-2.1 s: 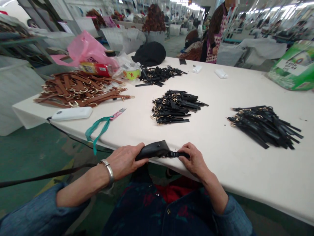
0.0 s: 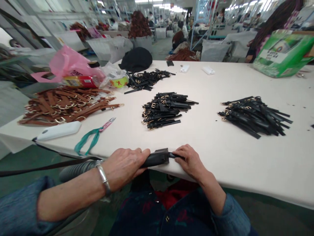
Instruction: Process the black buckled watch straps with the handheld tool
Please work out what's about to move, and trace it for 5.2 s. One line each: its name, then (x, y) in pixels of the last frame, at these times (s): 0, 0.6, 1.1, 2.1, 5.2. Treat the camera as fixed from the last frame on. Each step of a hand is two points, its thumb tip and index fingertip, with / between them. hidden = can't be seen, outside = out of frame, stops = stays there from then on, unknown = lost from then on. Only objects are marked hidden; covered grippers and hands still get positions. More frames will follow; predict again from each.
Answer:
black corded electric trimmer: (154, 159) (155, 156) (146, 152) (143, 152) (132, 157)
left hand: (145, 165)/(144, 161) (148, 163)/(146, 158) (139, 159)/(137, 155) (137, 160)/(133, 156) (125, 166)/(123, 164)
right hand: (177, 159)/(172, 155) (177, 157)/(174, 153) (177, 157)/(174, 153) (178, 159)/(178, 155) (165, 134)/(164, 134)

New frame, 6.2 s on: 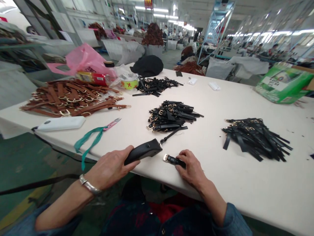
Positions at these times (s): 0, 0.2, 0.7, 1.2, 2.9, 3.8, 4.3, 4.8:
black corded electric trimmer: (143, 151) (151, 164) (157, 160) (157, 160) hidden hidden hidden (150, 168)
black strap with gold buckle: (177, 161) (180, 165) (181, 164) (181, 165) (182, 168) hidden hidden (179, 168)
left hand: (139, 162)/(132, 158) (142, 174)/(139, 170) (152, 168)/(150, 162) (151, 169)/(148, 162) unknown
right hand: (180, 165)/(175, 159) (176, 167)/(174, 159) (180, 167)/(175, 161) (180, 168)/(177, 161) (176, 172)/(176, 171) unknown

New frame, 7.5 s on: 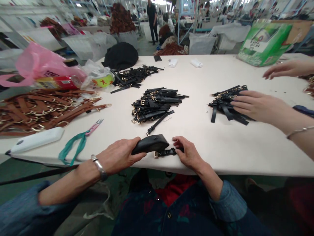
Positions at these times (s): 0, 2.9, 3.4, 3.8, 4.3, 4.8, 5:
black corded electric trimmer: (151, 144) hidden hidden (134, 164) (137, 164) (142, 155) (148, 147)
black strap with gold buckle: (170, 152) (219, 100) hidden hidden hidden hidden hidden
black strap with gold buckle: (159, 121) (159, 121) (157, 126) (162, 124) (167, 131) (170, 145) (173, 145)
right hand: (179, 151)/(173, 141) (216, 102)/(211, 98) (158, 127)/(153, 122) (167, 120)/(164, 121) (177, 133)/(174, 131) (181, 149)/(178, 143) (182, 149)/(179, 146)

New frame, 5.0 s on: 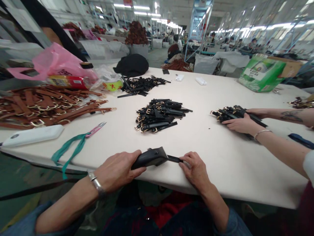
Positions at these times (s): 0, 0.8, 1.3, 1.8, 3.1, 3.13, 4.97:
black corded electric trimmer: (150, 158) (162, 153) (150, 151) (162, 159) (159, 161) (156, 160) hidden
black strap with gold buckle: (174, 159) (178, 160) (172, 155) (166, 151) (166, 152) (169, 153) hidden
left hand: (144, 168)/(140, 163) (157, 160)/(151, 157) (145, 160)/(140, 157) (156, 168)/(151, 165) (153, 172)/(148, 169) (150, 171)/(146, 168) unknown
right hand: (182, 164)/(180, 160) (180, 164)/(178, 158) (181, 156)/(180, 161) stops

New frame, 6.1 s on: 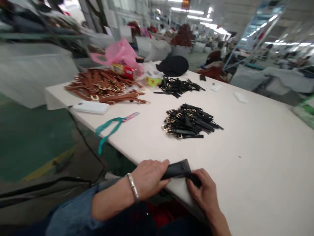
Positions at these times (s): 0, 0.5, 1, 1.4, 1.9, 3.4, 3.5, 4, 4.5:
black corded electric trimmer: (175, 170) (171, 171) (172, 169) (181, 174) (184, 175) (164, 165) (163, 170) (166, 175) (166, 175)
black strap with gold buckle: (193, 178) (194, 179) (195, 179) (197, 180) (198, 181) (187, 177) (188, 179) (193, 182) (192, 182)
left hand: (169, 179)/(167, 172) (165, 180)/(161, 176) (166, 177)/(161, 174) (171, 182)/(171, 176) (173, 183)/(173, 178) (158, 175)/(153, 170) (156, 180)/(153, 173) (158, 184)/(155, 179) (158, 184)/(155, 178)
right hand: (193, 182)/(191, 179) (195, 184)/(193, 178) (196, 184)/(193, 177) (196, 184)/(194, 176) (197, 185)/(195, 177) (195, 181)/(191, 180) (195, 183)/(189, 182) (191, 184)/(189, 180) (188, 182)/(187, 184)

